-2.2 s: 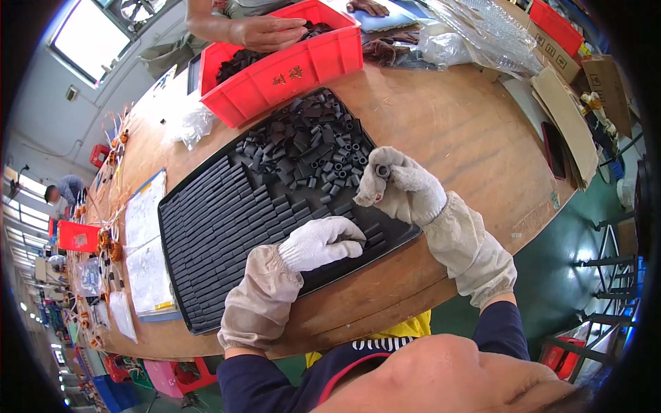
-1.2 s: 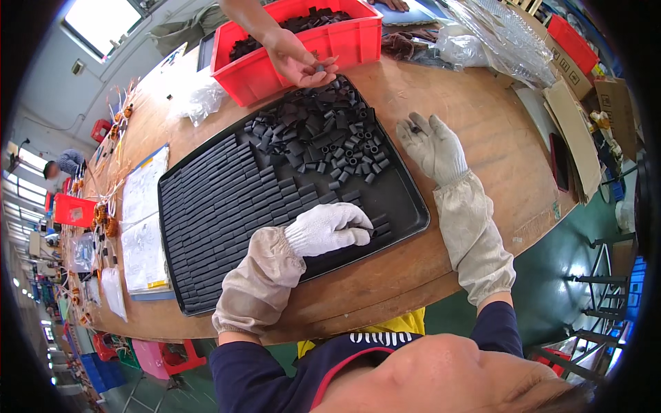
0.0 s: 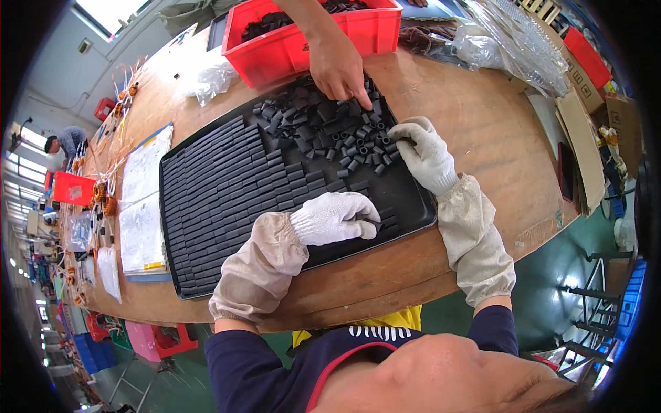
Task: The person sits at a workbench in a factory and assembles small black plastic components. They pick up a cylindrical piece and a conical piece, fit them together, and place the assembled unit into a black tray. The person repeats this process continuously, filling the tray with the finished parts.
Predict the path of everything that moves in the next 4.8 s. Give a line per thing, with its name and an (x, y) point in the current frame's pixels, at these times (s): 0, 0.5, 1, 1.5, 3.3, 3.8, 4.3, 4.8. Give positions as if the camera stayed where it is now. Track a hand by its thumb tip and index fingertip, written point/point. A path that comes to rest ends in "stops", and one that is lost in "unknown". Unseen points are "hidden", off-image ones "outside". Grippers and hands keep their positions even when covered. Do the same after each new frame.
small black plastic tube: hidden hidden (364, 181) (365, 180) (368, 174) (377, 160) (384, 179) (382, 172)
left hand: (371, 234)/(371, 219) (368, 230)/(371, 218) (359, 187)/(358, 182) (359, 189)/(356, 182) (361, 185)/(356, 179) (327, 183)/(354, 177) (339, 186)/(363, 176) (338, 188)/(362, 179)
right hand: (402, 142)/(394, 133) (410, 133)/(405, 123) (372, 182)/(370, 174) (369, 180)/(373, 168) (374, 180)/(367, 164) (382, 168)/(379, 151) (394, 185)/(386, 171) (392, 177)/(382, 171)

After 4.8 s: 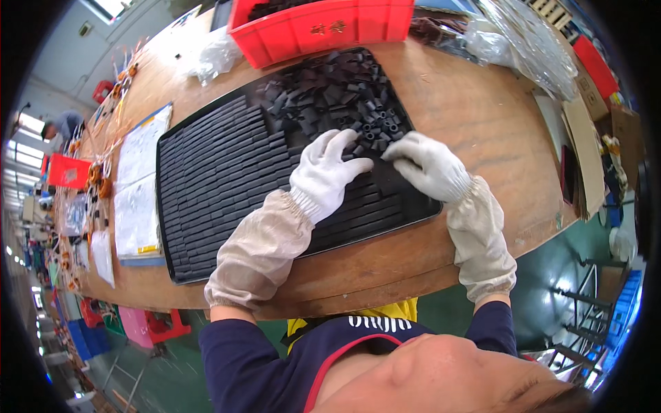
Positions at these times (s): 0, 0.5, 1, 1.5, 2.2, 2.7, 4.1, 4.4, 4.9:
small black plastic tube: (389, 159) (388, 151) (423, 136) (418, 133) (425, 131) (430, 129) (422, 121) (423, 120) (439, 110)
left hand: (344, 172)/(369, 165) (348, 164)/(367, 150) (352, 175)/(372, 161) (356, 181)/(377, 168) (373, 200)/(386, 181) stops
right hand: (400, 165)/(391, 158) (394, 157)/(386, 143) (430, 142)/(419, 116) (428, 135)/(412, 122) (429, 131)/(410, 127) (440, 126)/(420, 119) (432, 124)/(413, 110) (431, 123)/(413, 109) (449, 117)/(441, 106)

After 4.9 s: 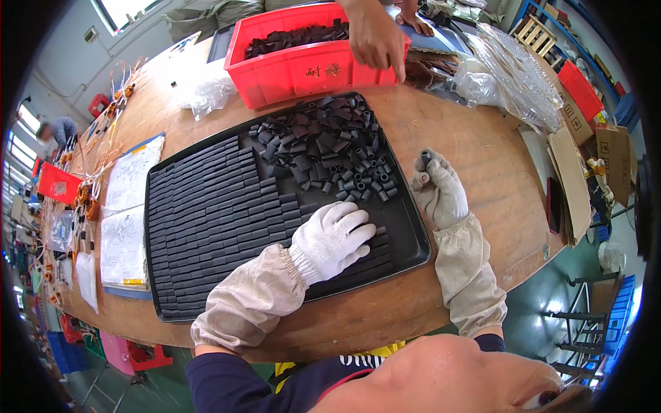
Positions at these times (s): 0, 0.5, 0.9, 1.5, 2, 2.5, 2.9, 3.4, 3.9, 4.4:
small black plastic tube: (426, 157) (427, 156) (416, 166) (409, 179) (407, 178) (400, 175) (391, 184) (377, 198) (380, 199) (375, 195)
left hand: (362, 249)/(373, 229) (361, 252)/(376, 231) (358, 250)/(372, 232) (358, 246)/(372, 228) (293, 176)/(294, 165) (322, 166)/(320, 153) (317, 163)/(316, 156) (366, 211)/(365, 197) (370, 213)/(369, 201) (360, 211)/(359, 195)
right hand: (435, 164)/(427, 152) (437, 161)/(433, 155) (427, 173)/(425, 161) (421, 179)/(396, 168) (421, 175)/(398, 168) (413, 174)/(393, 166) (398, 183)/(385, 174) (383, 203)/(381, 193) (388, 198)/(384, 187) (383, 200)/(379, 184)

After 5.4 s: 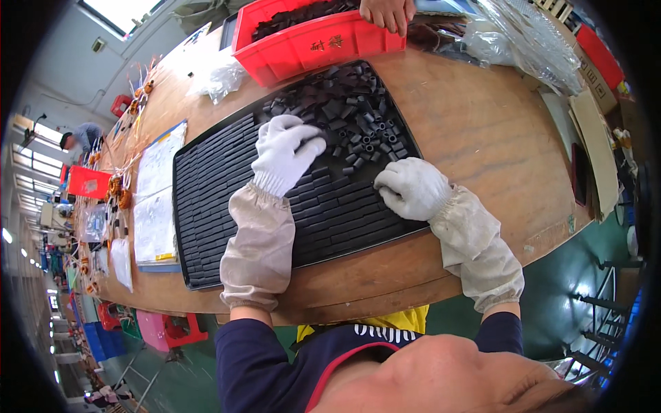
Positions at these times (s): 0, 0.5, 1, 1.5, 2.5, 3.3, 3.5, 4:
left hand: (318, 145)/(313, 133) (319, 166)/(322, 153) (245, 239)/(225, 219) (238, 235)/(216, 217) (234, 237)/(217, 221) (330, 158)/(341, 152) (331, 161)/(340, 154) (319, 173)/(334, 158)
right hand: (386, 191)/(386, 187) (395, 173)/(390, 166) (477, 251)/(481, 244) (481, 244)/(484, 238) (482, 244)/(484, 237) (487, 246)/(488, 239) (488, 234)/(490, 225) (403, 168)/(394, 157)

